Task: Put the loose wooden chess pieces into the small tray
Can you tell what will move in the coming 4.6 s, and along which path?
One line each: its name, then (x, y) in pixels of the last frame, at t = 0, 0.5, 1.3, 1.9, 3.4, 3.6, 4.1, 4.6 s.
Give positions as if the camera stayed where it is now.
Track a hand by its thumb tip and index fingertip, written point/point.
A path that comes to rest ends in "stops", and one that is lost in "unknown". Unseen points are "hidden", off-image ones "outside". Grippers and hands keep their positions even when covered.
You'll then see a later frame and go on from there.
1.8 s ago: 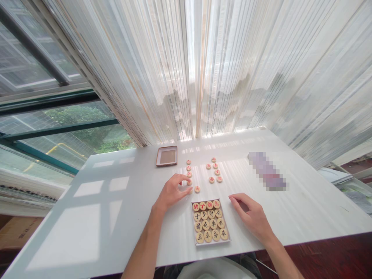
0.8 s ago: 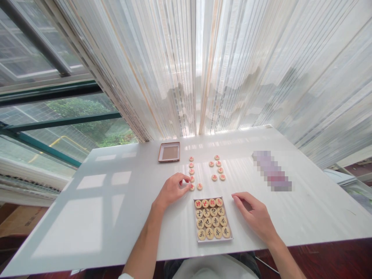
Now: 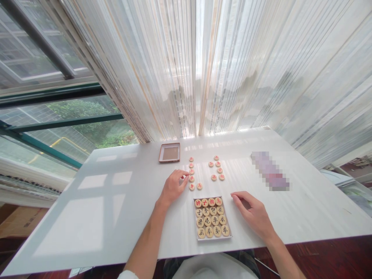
round wooden chess piece with red character: (220, 170) (220, 170) (233, 178) (210, 202) (226, 203) (229, 199) (211, 211) (205, 213)
left hand: (188, 177)/(190, 176) (187, 176)/(190, 175) (189, 178)/(192, 175) (210, 205)/(209, 202) (195, 219)/(196, 214) (196, 221)/(198, 218) stops
right hand: (235, 197)/(232, 198) (231, 176)/(219, 169) (234, 181)/(233, 177) (216, 209)/(209, 201) (227, 207)/(226, 201) (232, 203)/(231, 198) (213, 214)/(214, 211) (205, 217)/(206, 209)

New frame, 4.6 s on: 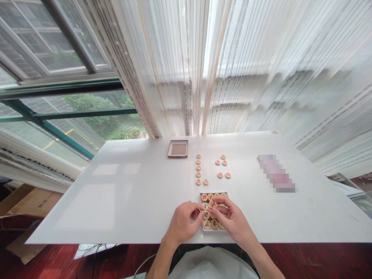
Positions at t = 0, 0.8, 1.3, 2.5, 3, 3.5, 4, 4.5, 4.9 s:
round wooden chess piece with red character: (211, 205) (236, 196) (210, 203) (206, 207) stops
left hand: (202, 213)/(205, 212) (202, 213)/(205, 212) (202, 211)/(205, 211) (202, 212)/(205, 212) (202, 211)/(204, 210) (202, 210)/(204, 207) (201, 207)/(202, 207) (204, 200)/(201, 203) (206, 201)/(202, 204)
right hand: (212, 209)/(212, 202) (238, 196)/(237, 193) (212, 207)/(211, 206) (210, 206)/(208, 209) (208, 210)/(206, 211) (210, 210)/(207, 210) (232, 204)/(228, 201) (247, 200)/(245, 198) (247, 200)/(244, 198)

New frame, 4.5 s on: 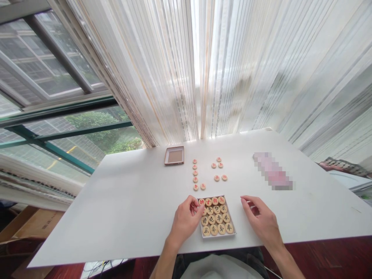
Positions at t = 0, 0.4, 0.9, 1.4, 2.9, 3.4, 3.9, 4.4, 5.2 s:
round wooden chess piece with red character: (224, 177) (224, 177) (224, 177) (224, 177) (224, 175) (223, 171) (220, 185) (227, 185) (231, 184)
left hand: (202, 205)/(198, 208) (203, 206)/(200, 210) (189, 178)/(190, 180) (192, 169)/(194, 168) (225, 179)/(226, 178) (225, 175)/(224, 167) (221, 191)/(221, 182) (215, 188)/(216, 183) (203, 198)/(202, 198)
right hand: (244, 201)/(242, 199) (244, 201)/(241, 200) (242, 201)/(241, 200) (242, 201)/(240, 201) (243, 201)/(240, 200) (243, 200)/(240, 200) (235, 194)/(233, 190) (230, 187)/(228, 183) (231, 190)/(231, 182)

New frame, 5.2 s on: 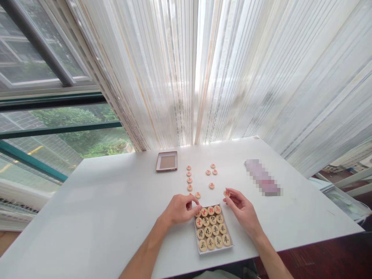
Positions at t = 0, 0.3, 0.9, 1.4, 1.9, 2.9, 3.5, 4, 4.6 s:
left hand: (198, 208)/(197, 208) (199, 208)/(197, 209) (197, 198)/(195, 207) (198, 205)/(195, 209) (198, 209)/(197, 208) (196, 190)/(198, 190) (185, 186)/(188, 182) (188, 188)/(187, 192) (191, 193)/(189, 194)

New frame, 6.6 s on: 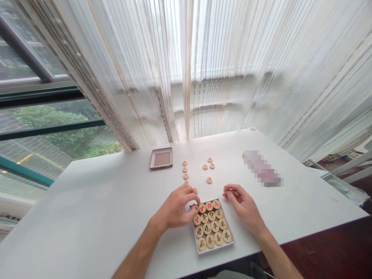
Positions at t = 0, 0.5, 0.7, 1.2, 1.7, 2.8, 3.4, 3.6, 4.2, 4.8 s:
round wooden chess piece with red character: (226, 191) (225, 191) (226, 191) (225, 191) (225, 191) (207, 202) (206, 197) (203, 190) (209, 206) (206, 218)
left hand: (195, 207)/(201, 208) (198, 217)/(197, 211) (197, 210)/(196, 208) (204, 218)/(195, 212) (199, 212)/(191, 211) (210, 206)/(209, 201) (205, 198)/(207, 194) (202, 193)/(205, 189) (209, 215)/(212, 205) (198, 215)/(189, 209)
right hand: (227, 191)/(225, 189) (227, 192)/(225, 189) (227, 192)/(226, 188) (226, 194)/(224, 189) (225, 193)/(224, 188) (212, 212)/(206, 201) (217, 209)/(213, 204) (223, 207)/(219, 203) (215, 210)/(212, 204) (209, 221)/(205, 218)

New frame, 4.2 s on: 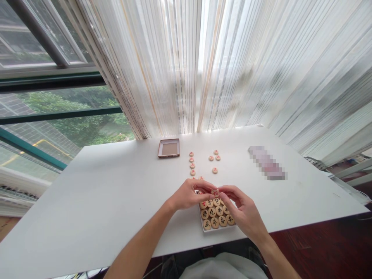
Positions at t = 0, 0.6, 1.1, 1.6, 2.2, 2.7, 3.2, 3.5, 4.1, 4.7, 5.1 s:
round wooden chess piece with red character: (215, 191) (212, 202) (207, 212) (205, 213) stops
left hand: (216, 199)/(218, 191) (204, 200)/(195, 194) (202, 204)/(192, 200) (201, 204)/(192, 200) (201, 197)/(191, 196) (193, 175)/(194, 175) (186, 167)/(188, 168) (195, 182)/(196, 175) (196, 185)/(194, 180) (195, 180)/(194, 179) (196, 174)/(193, 175)
right hand: (221, 195)/(218, 190) (215, 205)/(211, 202) (209, 210)/(206, 213) (208, 210)/(209, 217) (210, 212)/(209, 217) (226, 172)/(224, 172) (218, 150)/(216, 149) (217, 152)/(215, 152) (202, 180)/(200, 181) (202, 180)/(201, 181) (205, 176)/(203, 175)

